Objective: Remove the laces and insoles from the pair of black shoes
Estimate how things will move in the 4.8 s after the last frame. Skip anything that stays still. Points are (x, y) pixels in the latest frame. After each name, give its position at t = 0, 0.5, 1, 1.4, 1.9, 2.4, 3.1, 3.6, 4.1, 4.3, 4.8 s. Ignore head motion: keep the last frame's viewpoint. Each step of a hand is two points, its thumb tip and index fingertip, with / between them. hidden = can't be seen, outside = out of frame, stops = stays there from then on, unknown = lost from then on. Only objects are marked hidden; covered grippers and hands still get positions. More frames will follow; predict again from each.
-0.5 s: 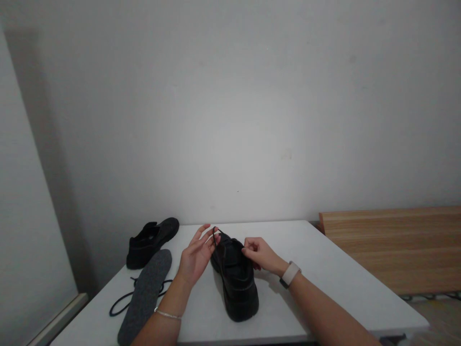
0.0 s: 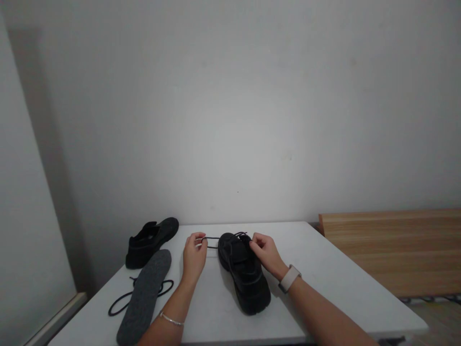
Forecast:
black shoelace: (218, 238) (219, 238) (216, 238) (230, 239) (230, 242) (231, 240) (234, 189) (234, 137) (231, 178) (227, 191) (228, 218)
left hand: (209, 240)/(208, 237) (204, 235)/(202, 240) (198, 233)/(198, 242) (192, 230)/(203, 238) (224, 244)/(221, 244) (226, 244)/(225, 245) (223, 192)/(225, 193) (221, 138)/(222, 141) (215, 189)/(212, 185) (189, 203)/(186, 202) (196, 204)/(196, 204)
right hand: (251, 243)/(257, 249) (251, 248)/(259, 252) (246, 249)/(257, 254) (270, 225)/(266, 222) (244, 242)/(241, 243) (242, 241)/(240, 242) (244, 189)/(245, 192) (247, 142)/(246, 143) (248, 175)/(251, 174) (261, 190)/(265, 190) (252, 195)/(264, 200)

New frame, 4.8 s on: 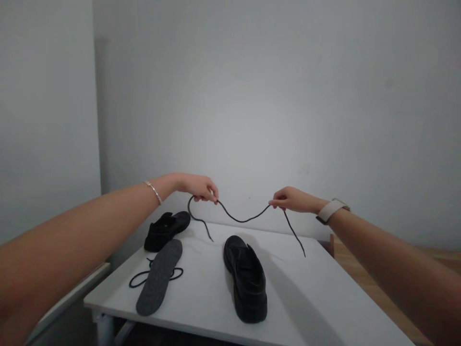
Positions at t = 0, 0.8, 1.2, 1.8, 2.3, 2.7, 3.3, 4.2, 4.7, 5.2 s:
black shoe: (246, 279) (246, 279) (246, 279) (246, 279) (246, 279) (246, 279) (246, 279) (246, 279) (234, 267) (197, 224)
black shoelace: (243, 221) (194, 199) (184, 252) (182, 261) (182, 261) (182, 261) (182, 261) hidden hidden hidden
gray insole: hidden hidden hidden hidden hidden (241, 243) (228, 227) (170, 276) (169, 281) (169, 281)
left hand: (216, 204)/(216, 204) (211, 188)/(202, 193) (190, 246)/(182, 248) (186, 264)/(183, 251) (187, 263)/(184, 251) (187, 264)/(183, 251) (186, 261)/(180, 241) (182, 256)/(185, 247) (176, 260)/(186, 255) (168, 260)/(181, 259)
right hand: (267, 204)/(278, 210) (239, 213)/(238, 215) (250, 272)/(248, 278) unknown

